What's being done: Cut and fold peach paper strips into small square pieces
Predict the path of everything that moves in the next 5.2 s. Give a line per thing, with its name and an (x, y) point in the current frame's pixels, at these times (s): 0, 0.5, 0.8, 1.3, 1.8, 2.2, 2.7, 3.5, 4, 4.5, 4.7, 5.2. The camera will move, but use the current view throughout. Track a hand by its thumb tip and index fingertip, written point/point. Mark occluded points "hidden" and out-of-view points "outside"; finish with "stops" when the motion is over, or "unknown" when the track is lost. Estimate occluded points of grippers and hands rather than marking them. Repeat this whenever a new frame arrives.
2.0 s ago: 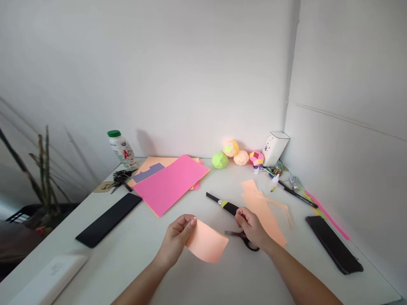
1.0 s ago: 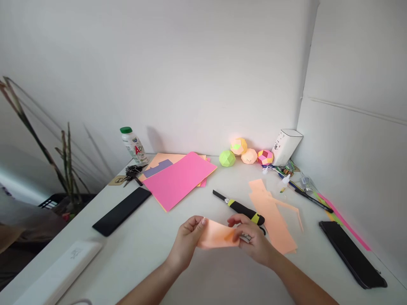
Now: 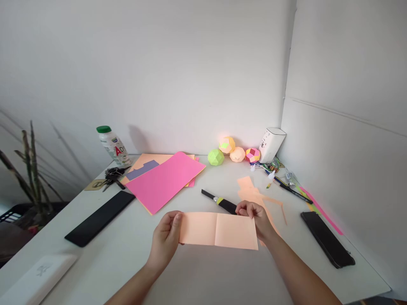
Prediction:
peach paper strip with a center crease: (216, 230) (209, 219) (210, 220) (209, 220) (208, 221) (208, 221) (209, 220) (212, 219) (206, 227) (204, 225) (204, 227) (211, 241)
black-handled scissors: (242, 238) (242, 238) (242, 238) (242, 238) (242, 238) (242, 238) (242, 238) (242, 238) (232, 232) (227, 229) (227, 228) (275, 200)
left hand: (182, 213)/(183, 218) (178, 208)/(180, 212) (173, 205)/(180, 211) (162, 206)/(175, 206) (163, 206)/(174, 208) (163, 206)/(174, 208) (163, 205)/(175, 206) (175, 203)/(189, 209) (195, 215)/(207, 217) (199, 225)/(200, 222) (199, 225)/(200, 222) (205, 231)/(207, 219)
right hand: (240, 210)/(252, 219) (237, 209)/(237, 214) (240, 205)/(244, 218) (240, 205)/(244, 219) (241, 206)/(242, 218) (241, 206)/(241, 218) (241, 206)/(241, 218) (241, 205)/(243, 218) (232, 219)/(219, 222) (227, 229)/(224, 229) (230, 225)/(222, 228) (273, 196)/(267, 195)

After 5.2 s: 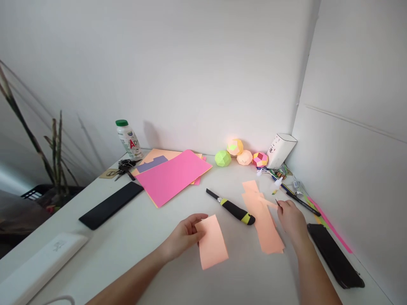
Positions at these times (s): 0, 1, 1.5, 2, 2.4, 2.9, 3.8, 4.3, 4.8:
black-handled scissors: (280, 208) (285, 218) stops
left hand: (207, 231)/(210, 219) (219, 283)/(213, 260) (215, 271)/(205, 266) (207, 262)/(203, 268) (208, 263)/(206, 274) (205, 249)/(201, 260) (199, 230)/(196, 223) (197, 228)/(196, 223) (202, 243)/(205, 246)
right hand: (278, 203)/(272, 203) (219, 252)/(211, 242) (220, 261)/(215, 256) (220, 258)/(215, 264) (223, 256)/(219, 265) (219, 236)/(219, 245) (220, 235)/(218, 238) (223, 243)/(211, 242) (220, 246)/(215, 250)

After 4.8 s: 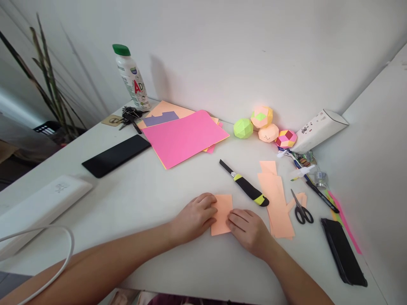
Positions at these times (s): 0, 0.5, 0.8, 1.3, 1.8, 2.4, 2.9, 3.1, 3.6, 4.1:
left hand: (213, 215)/(215, 218) (212, 218)/(216, 215) (217, 228)/(218, 218) (217, 225)/(218, 232) (218, 228)/(215, 234) (220, 237)/(222, 220) (221, 241)/(223, 225) stops
right hand: (232, 223)/(226, 224) (229, 230)/(225, 235) (231, 232)/(227, 239) (232, 214)/(230, 221) (229, 206)/(225, 211) stops

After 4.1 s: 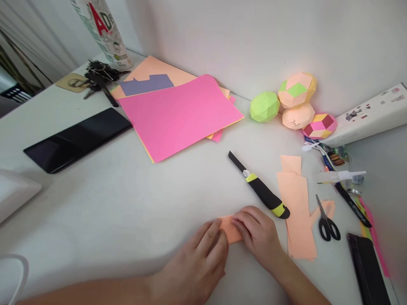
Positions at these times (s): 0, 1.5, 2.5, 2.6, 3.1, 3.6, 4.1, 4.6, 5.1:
peach paper strip with a center crease: (230, 230) (232, 229) (236, 247) (236, 246) (241, 276) outside outside (240, 301) outside
left hand: (227, 267)/(229, 242) (224, 291)/(231, 239) (220, 245)/(221, 245) (221, 245)/(220, 246) (231, 251)/(227, 259) (234, 285)/(221, 296) (233, 277)/(218, 289) (231, 264)/(224, 272) (228, 265)/(216, 269)
right hand: (238, 217)/(233, 221) (245, 224)/(239, 222) (246, 248)/(234, 248) (246, 247)/(236, 250) (249, 256)/(240, 262) (286, 253)/(277, 261) (250, 264)/(249, 274) (241, 267)/(239, 274) (251, 274)/(256, 283)

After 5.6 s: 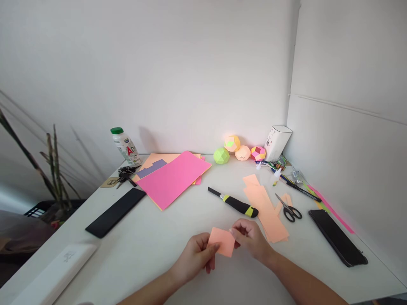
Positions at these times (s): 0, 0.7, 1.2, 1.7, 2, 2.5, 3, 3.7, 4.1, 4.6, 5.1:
peach paper strip with a center crease: (221, 243) (217, 233) (196, 205) (184, 202) stops
long peach paper strip: (266, 213) (266, 213) (266, 213) (261, 214) (260, 213) (224, 255) (215, 245) (219, 239) (219, 241) stops
black and yellow utility knife: (233, 202) (233, 202) (257, 187) (271, 190) stops
left hand: (222, 241)/(216, 253) (215, 233)/(208, 247) (188, 213)/(193, 208) (201, 221)/(203, 208) (207, 227)/(211, 227) (207, 222)/(220, 224) (208, 244)/(210, 231) (212, 272)/(224, 263) (211, 267)/(219, 266) (218, 257)/(219, 252) (220, 257)/(218, 246)
right hand: (231, 228)/(235, 236) (240, 214)/(239, 214) (265, 199)/(262, 191) (261, 203)/(262, 200) (260, 202)/(261, 200) (239, 238)/(241, 244) (229, 260)/(224, 260) (231, 234)/(227, 233) (233, 240)/(223, 236) (228, 239)/(221, 237) (231, 244)/(222, 233)

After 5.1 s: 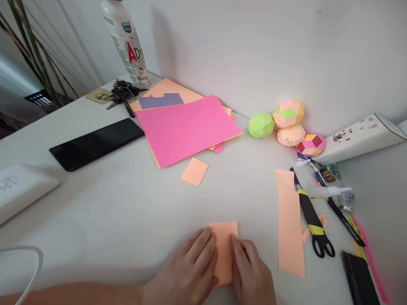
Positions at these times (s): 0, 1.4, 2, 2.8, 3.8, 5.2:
left hand: (218, 269)/(220, 251) (218, 269)/(216, 251) (217, 267)/(216, 249) (217, 268)/(217, 249) (219, 267)/(213, 248) (215, 287)/(214, 249)
right hand: (237, 257)/(229, 238) (236, 258)/(228, 241) (238, 258)/(230, 240) (238, 258)/(230, 237) (235, 255)/(231, 233) (226, 287)/(217, 286)

